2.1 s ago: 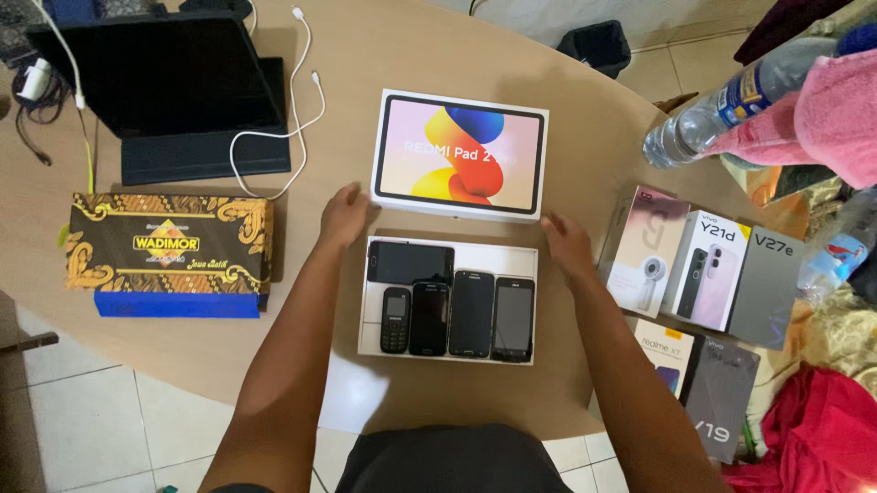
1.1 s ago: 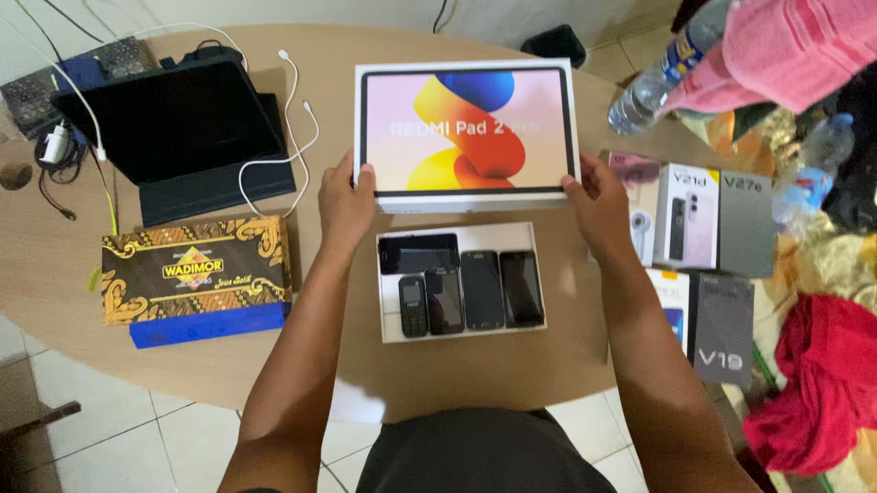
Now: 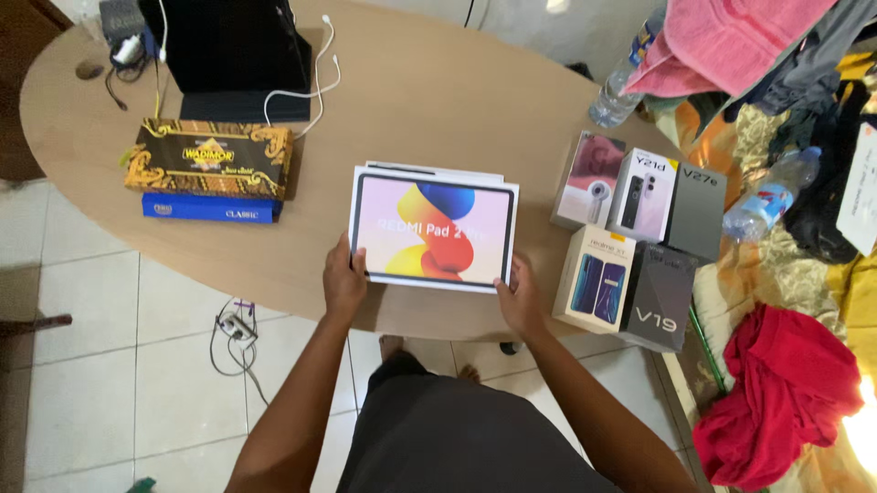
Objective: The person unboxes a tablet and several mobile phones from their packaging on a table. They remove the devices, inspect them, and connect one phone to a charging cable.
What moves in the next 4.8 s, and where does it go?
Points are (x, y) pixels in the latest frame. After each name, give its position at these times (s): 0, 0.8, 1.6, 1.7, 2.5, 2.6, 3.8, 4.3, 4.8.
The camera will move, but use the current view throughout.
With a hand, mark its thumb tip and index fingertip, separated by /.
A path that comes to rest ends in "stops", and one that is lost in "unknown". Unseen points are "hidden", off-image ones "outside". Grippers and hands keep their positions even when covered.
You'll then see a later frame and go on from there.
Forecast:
Redmi Pad 2 box lid: (433, 230) (422, 216) (425, 212) (425, 212) (425, 210) (426, 210) (425, 250) (409, 271) (415, 232)
left hand: (362, 250)/(349, 228) (355, 232)/(345, 214) (398, 207)/(388, 177) (407, 197)/(399, 167) (416, 198)/(405, 168) (416, 198)/(406, 167) (370, 239)/(372, 250) (344, 251)/(355, 265) (349, 210)/(363, 223)
right hand: (498, 281)/(509, 257) (487, 261)/(504, 236) (465, 225)/(479, 195) (460, 211)/(475, 182) (458, 210)/(472, 179) (458, 210)/(471, 180) (482, 247)/(481, 249) (484, 272)/(479, 279) (491, 239)/(486, 246)

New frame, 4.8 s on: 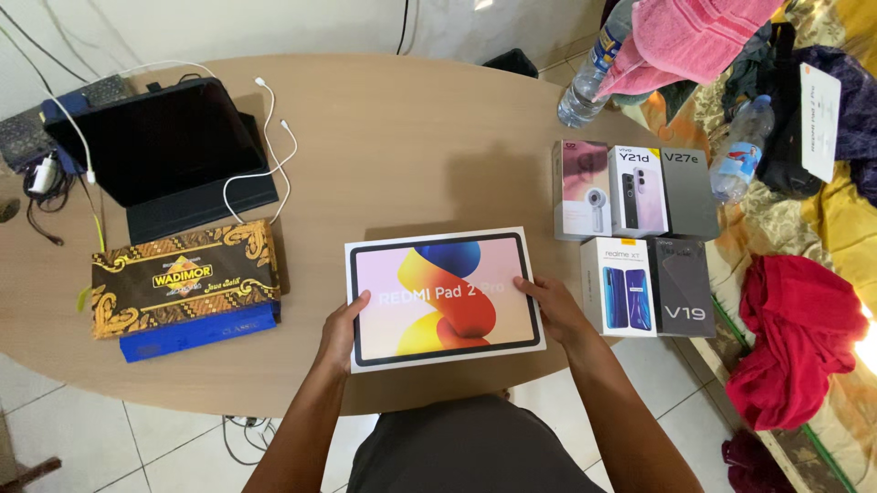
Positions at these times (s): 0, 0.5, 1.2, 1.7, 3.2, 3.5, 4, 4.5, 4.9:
Redmi Pad 2 box lid: (443, 297) (440, 293) (467, 172) (470, 98) stops
Wadimor batik box lid: (184, 278) (184, 278) (184, 278) (184, 278) (184, 278) (184, 278) (197, 267) (195, 275) (353, 277)
left hand: (366, 293)/(379, 297) (371, 287)/(381, 291) (403, 181)/(388, 163) (417, 108)/(410, 100) (413, 236)/(410, 228) (362, 329)/(361, 324) (139, 299)/(108, 307) (136, 308)/(107, 310) (298, 311)/(273, 299)
right hand: (518, 279)/(510, 284) (514, 291)/(507, 297) (520, 199)/(535, 181) (518, 129)/(537, 108) (459, 262)/(457, 255) (394, 325)/(394, 316) (271, 266)/(271, 267) (281, 268)/(276, 264) (433, 283)/(428, 274)

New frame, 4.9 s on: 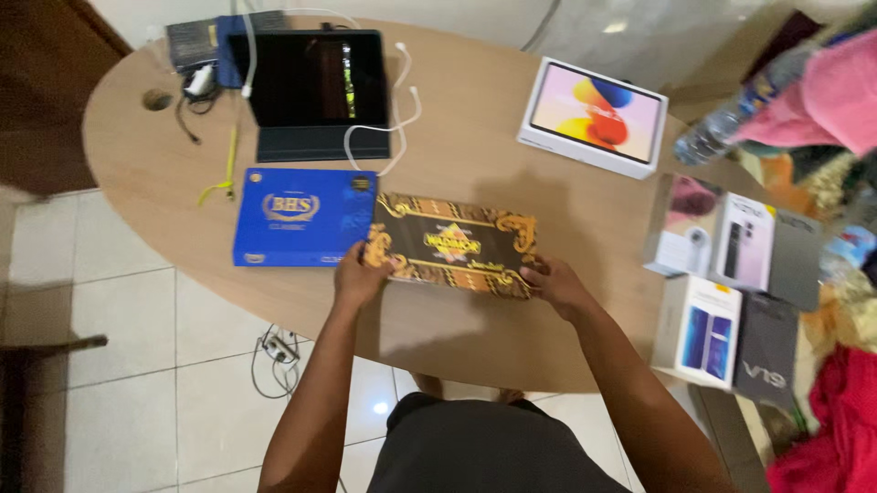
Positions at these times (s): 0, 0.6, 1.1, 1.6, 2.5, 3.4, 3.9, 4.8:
Wadimor batik box lid: (452, 244) (531, 283) (538, 281) (529, 269) (534, 269) (642, 165) (689, 140) (589, 172)
left hand: (394, 262)/(371, 245) (473, 296)/(444, 274) (478, 299)/(446, 282) (470, 282)/(445, 265) (478, 279)/(467, 269) (521, 195)/(491, 158) (545, 218)/(503, 134) (513, 211)/(487, 167)
right hand: (523, 272)/(518, 263) (581, 319)/(590, 296) (587, 317)/(599, 284) (573, 307)/(592, 280) (577, 309)/(590, 279) (708, 240)/(771, 184) (761, 231)/(851, 175) (637, 239)/(673, 197)

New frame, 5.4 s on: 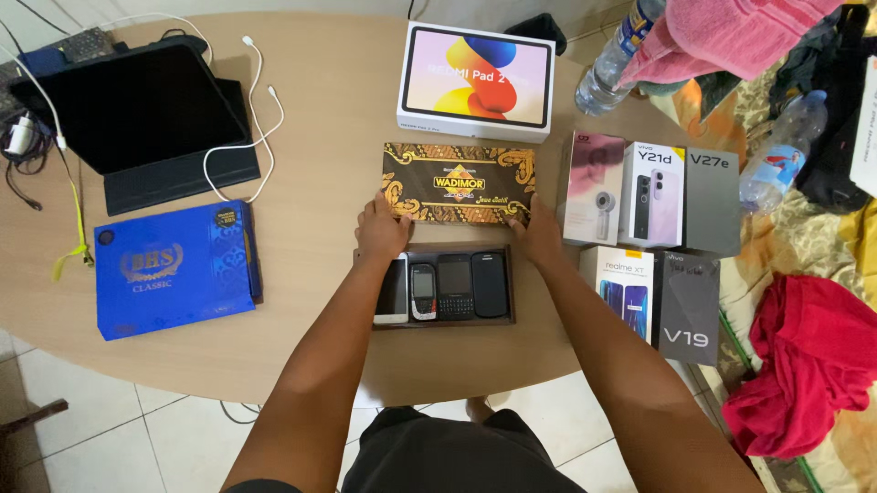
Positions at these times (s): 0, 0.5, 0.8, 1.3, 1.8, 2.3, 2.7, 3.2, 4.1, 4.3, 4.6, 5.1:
Wadimor batik box lid: (458, 183) (455, 215) stops
brown box tray with phones: (438, 286) (436, 283) (435, 283) (444, 263) (443, 261) (446, 255) (448, 253) (447, 249) (448, 259) stops
dark blue Samsung phone: (489, 283) (489, 283) (489, 283) (489, 283) (489, 283) (489, 283) (502, 266) (499, 264) (528, 490) outside outside (498, 350)
left hand: (409, 217)/(376, 191) (361, 266)/(340, 241) (356, 319)/(355, 295) (364, 296)/(369, 283) (369, 292)/(372, 281) (372, 276)/(362, 257) (395, 293)/(358, 261) (392, 290)/(366, 270) (443, 425)/(474, 347) outside/(453, 436) outside/(427, 444) (492, 369)/(480, 330)
right hand: (511, 220)/(537, 193) (512, 280)/(522, 263) (508, 331)/(517, 296) (517, 311)/(523, 279) (516, 306)/(521, 276) (511, 302)/(523, 273) (498, 289)/(504, 232) (497, 287)/(507, 224) (541, 344)/(527, 280) (517, 429)/(492, 343) (478, 410)/(450, 317) (526, 292)/(503, 273)

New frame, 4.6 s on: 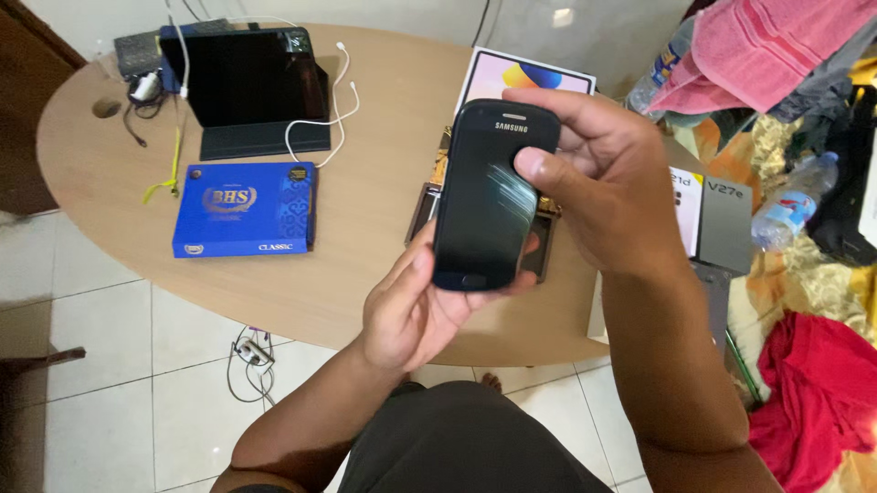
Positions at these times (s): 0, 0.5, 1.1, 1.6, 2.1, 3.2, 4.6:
dark blue Samsung phone: (493, 196) (534, 208) (542, 223) (526, 283) (519, 296) (509, 298) (519, 314)
black BlackBerry phone: (499, 229) (499, 229) (499, 229) (499, 229) (499, 229) (499, 229) (559, 206)
left hand: (418, 253)/(478, 209) (515, 261)/(509, 230) (532, 295)/(512, 240) (505, 311)/(505, 292) (503, 318)/(497, 293) (490, 309)/(483, 278) (542, 260)/(545, 238)
right hand: (521, 161)/(512, 97) (550, 211)/(532, 199) (536, 234)/(532, 220) (511, 332)/(519, 293) (516, 332)/(510, 309) (513, 302)/(520, 283) (582, 224)/(581, 205)

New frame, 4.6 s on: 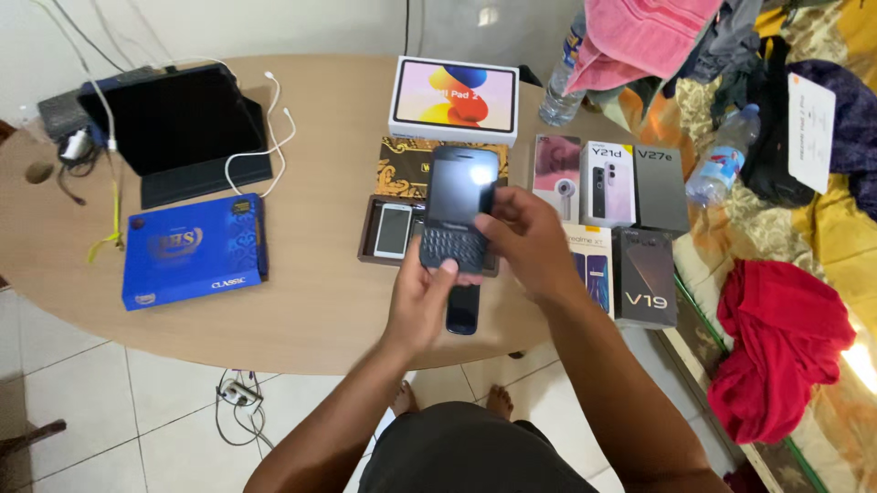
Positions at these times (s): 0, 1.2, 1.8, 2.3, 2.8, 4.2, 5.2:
black BlackBerry phone: (459, 208) (448, 233) (474, 260) (438, 248) (417, 265) (428, 300) (436, 302)
left hand: (450, 262)/(454, 240) (438, 300)/(421, 259) (487, 358)/(500, 332) (446, 324)/(408, 288) (431, 305)/(430, 277) (422, 311)/(417, 293) (446, 338)/(439, 297)
right hand: (483, 221)/(481, 204) (479, 255)/(476, 204) (517, 231)/(434, 228) (462, 273)/(466, 188) (448, 299)/(434, 230) (454, 341)/(454, 299) (473, 342)/(468, 305)

